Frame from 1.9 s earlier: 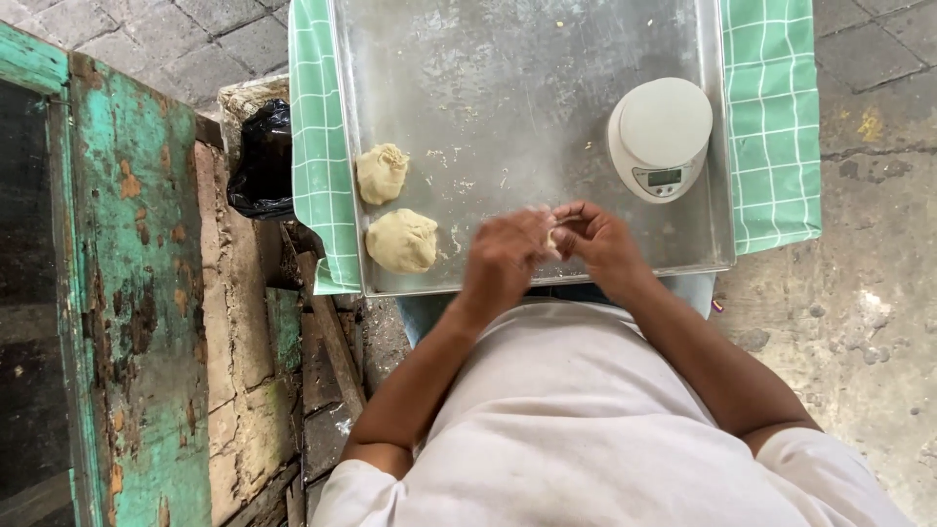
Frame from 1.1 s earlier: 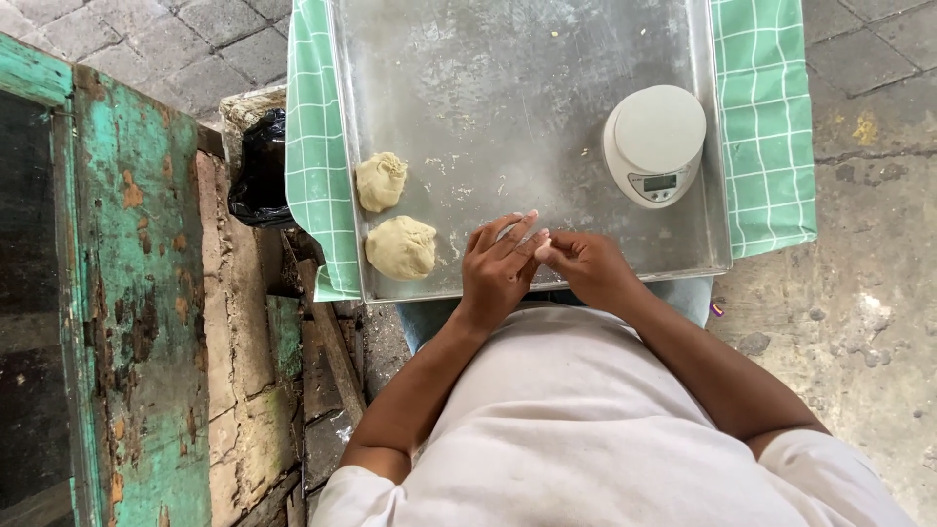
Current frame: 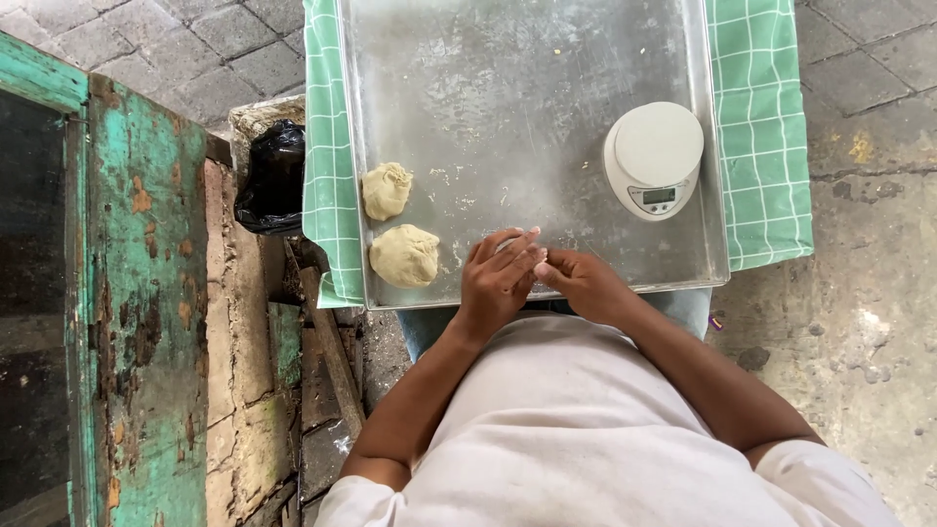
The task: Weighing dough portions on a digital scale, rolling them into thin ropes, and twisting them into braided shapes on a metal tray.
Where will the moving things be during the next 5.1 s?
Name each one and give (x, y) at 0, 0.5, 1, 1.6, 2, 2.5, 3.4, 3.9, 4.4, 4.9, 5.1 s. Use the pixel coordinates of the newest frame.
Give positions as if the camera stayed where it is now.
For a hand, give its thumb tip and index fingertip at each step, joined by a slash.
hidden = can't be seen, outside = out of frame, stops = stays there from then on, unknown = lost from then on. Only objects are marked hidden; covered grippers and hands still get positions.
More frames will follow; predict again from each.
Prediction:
left hand: (545, 263)/(546, 251) (547, 263)/(548, 250) (552, 263)/(549, 255) (550, 264)/(549, 246) (520, 233)/(509, 215) (373, 113)/(335, 94) (374, 104)/(342, 92) stops
right hand: (536, 261)/(527, 270) (545, 250)/(532, 272) (552, 249)/(530, 237) (554, 247)/(537, 270) (563, 236)/(551, 221) (501, 208)/(518, 162) (472, 173)/(490, 117) (508, 239)/(509, 190) (507, 239)/(500, 197) (497, 106)/(496, 74) (487, 213)/(493, 158)

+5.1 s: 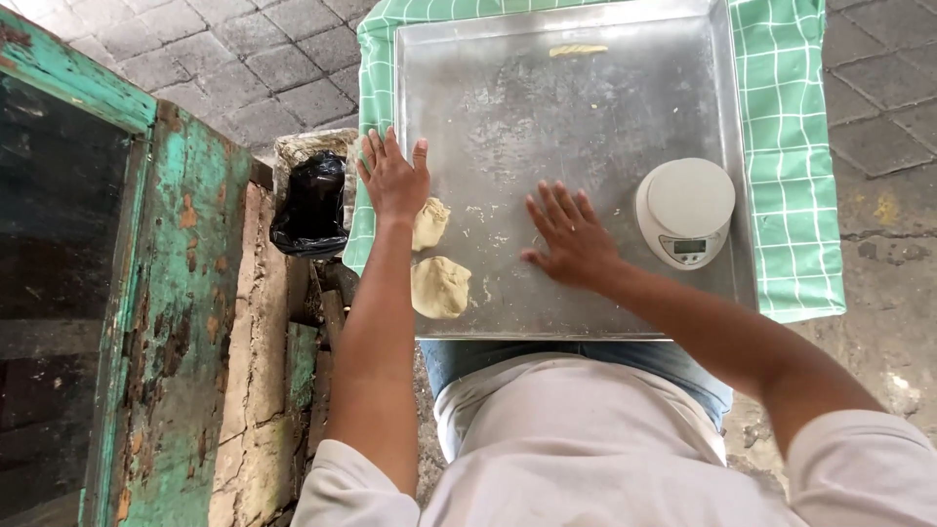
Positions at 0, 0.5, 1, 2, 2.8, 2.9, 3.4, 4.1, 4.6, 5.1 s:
small dough piece: (561, 214) (561, 214) (561, 214) hidden (570, 207) (570, 208) (572, 225) (574, 246) (578, 251) (580, 255)
right hand: (518, 253)/(527, 202) (520, 257)/(542, 206) (546, 127)/(537, 111) (564, 244)/(561, 207) (561, 241)/(567, 202) (563, 243)/(568, 205) (569, 248)/(563, 212) (579, 285)/(574, 249) (585, 286)/(582, 254) (575, 289)/(570, 254)

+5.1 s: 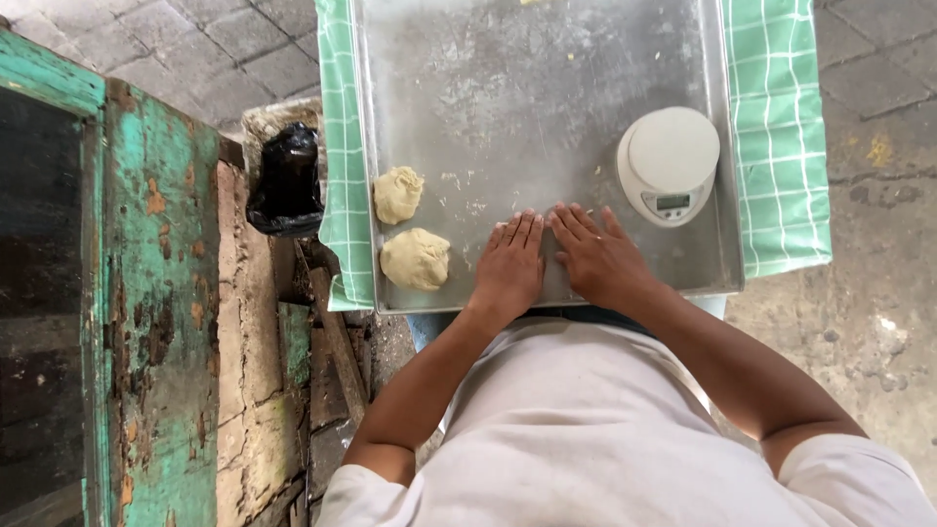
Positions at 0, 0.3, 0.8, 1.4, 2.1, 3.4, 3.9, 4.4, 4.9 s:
small dough piece: (548, 219) (548, 222) (550, 226) (549, 232) (548, 240) (553, 243) (550, 251) (553, 253) (558, 246)
left hand: (540, 259)/(539, 220) (545, 259)/(539, 217) (546, 260)/(534, 224) (544, 273)/(544, 234) (548, 275)/(539, 239) (517, 261)/(515, 258) (549, 265)/(539, 237) (538, 247)/(541, 231) (548, 243)/(553, 240)
right hand: (558, 253)/(552, 217) (554, 252)/(555, 216) (558, 254)/(563, 220) (549, 264)/(550, 231) (552, 266)/(556, 235) (585, 245)/(591, 243) (567, 257)/(560, 255) (566, 265)/(561, 259) (576, 259)/(569, 254)

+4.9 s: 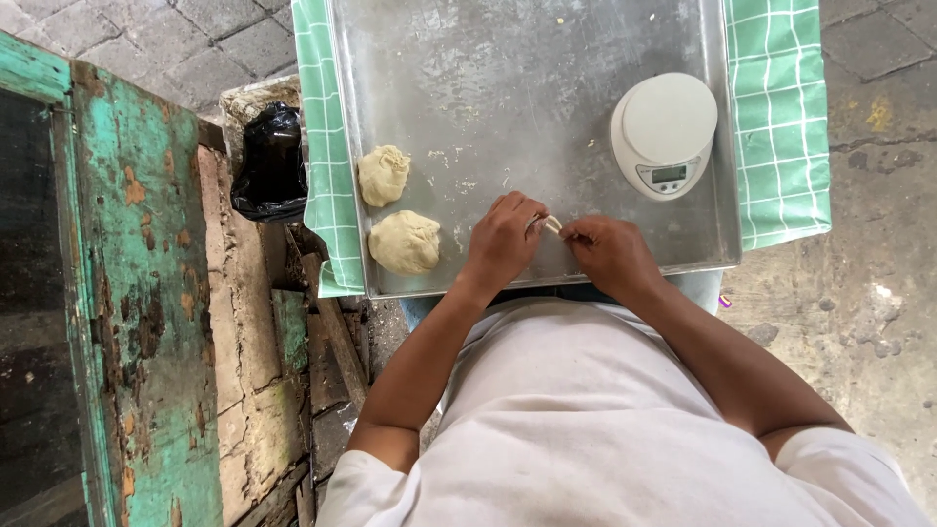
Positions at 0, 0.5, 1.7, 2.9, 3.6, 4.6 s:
small dough piece: (550, 224) (543, 234) (544, 238) (544, 234) (544, 238) (547, 194)
left hand: (540, 221)/(546, 217) (530, 240)/(530, 228) (533, 243)/(528, 235) (529, 237)/(525, 231) (531, 241)/(526, 232) (527, 205)/(530, 201)
right hand: (570, 236)/(562, 232) (570, 240)/(568, 231) (564, 236)/(569, 241) (566, 232)/(571, 229) (565, 236)/(570, 230) (572, 201)/(568, 197)

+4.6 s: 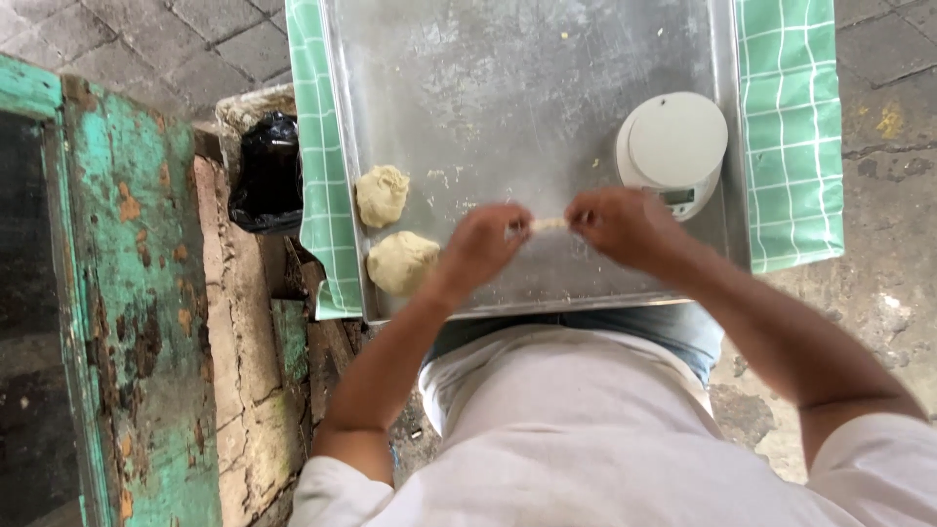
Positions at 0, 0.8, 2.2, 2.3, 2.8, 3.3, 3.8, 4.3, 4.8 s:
small dough piece: (549, 224) outside outside stops
smaller dough lump: (381, 196) (381, 196) (381, 196) (381, 196) (381, 196) (395, 180) (398, 175) (383, 167) (409, 178)
left hand: (528, 231)/(531, 227) outside (449, 231)/(397, 180) (452, 237)/(391, 181) (450, 240)/(408, 194) (416, 188)/(389, 161) (407, 181)/(395, 166) (403, 167)/(375, 152) (427, 173)/(420, 159)
right hand: (575, 228)/(570, 223) outside (549, 285)/(543, 259) (550, 298)/(545, 278) (546, 292)/(542, 276) stops

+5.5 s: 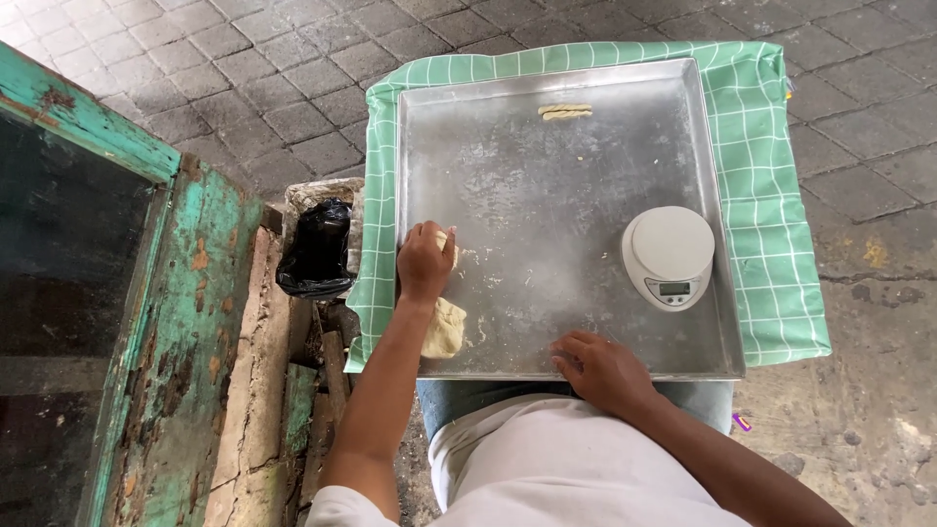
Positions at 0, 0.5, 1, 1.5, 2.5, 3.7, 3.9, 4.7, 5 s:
smaller dough lump: (444, 246) (447, 260) (453, 262) (454, 259) (429, 244) (441, 244) (437, 242) (437, 251) (440, 252)
left hand: (450, 230)/(441, 236) (447, 265)/(448, 243) (463, 267)/(466, 251) (457, 257)/(462, 252) (418, 232)/(424, 224) (447, 241)/(451, 232) (443, 236)/(441, 230) (445, 233)/(441, 247) (450, 241)/(445, 252)
right hand: (555, 361)/(555, 348) (553, 362)/(555, 347) (553, 361)/(553, 350) (554, 362)/(554, 350) (554, 362)/(553, 350) (551, 361)/(552, 352) (551, 362)/(553, 352) (524, 325)/(519, 310) (440, 259)/(436, 243)

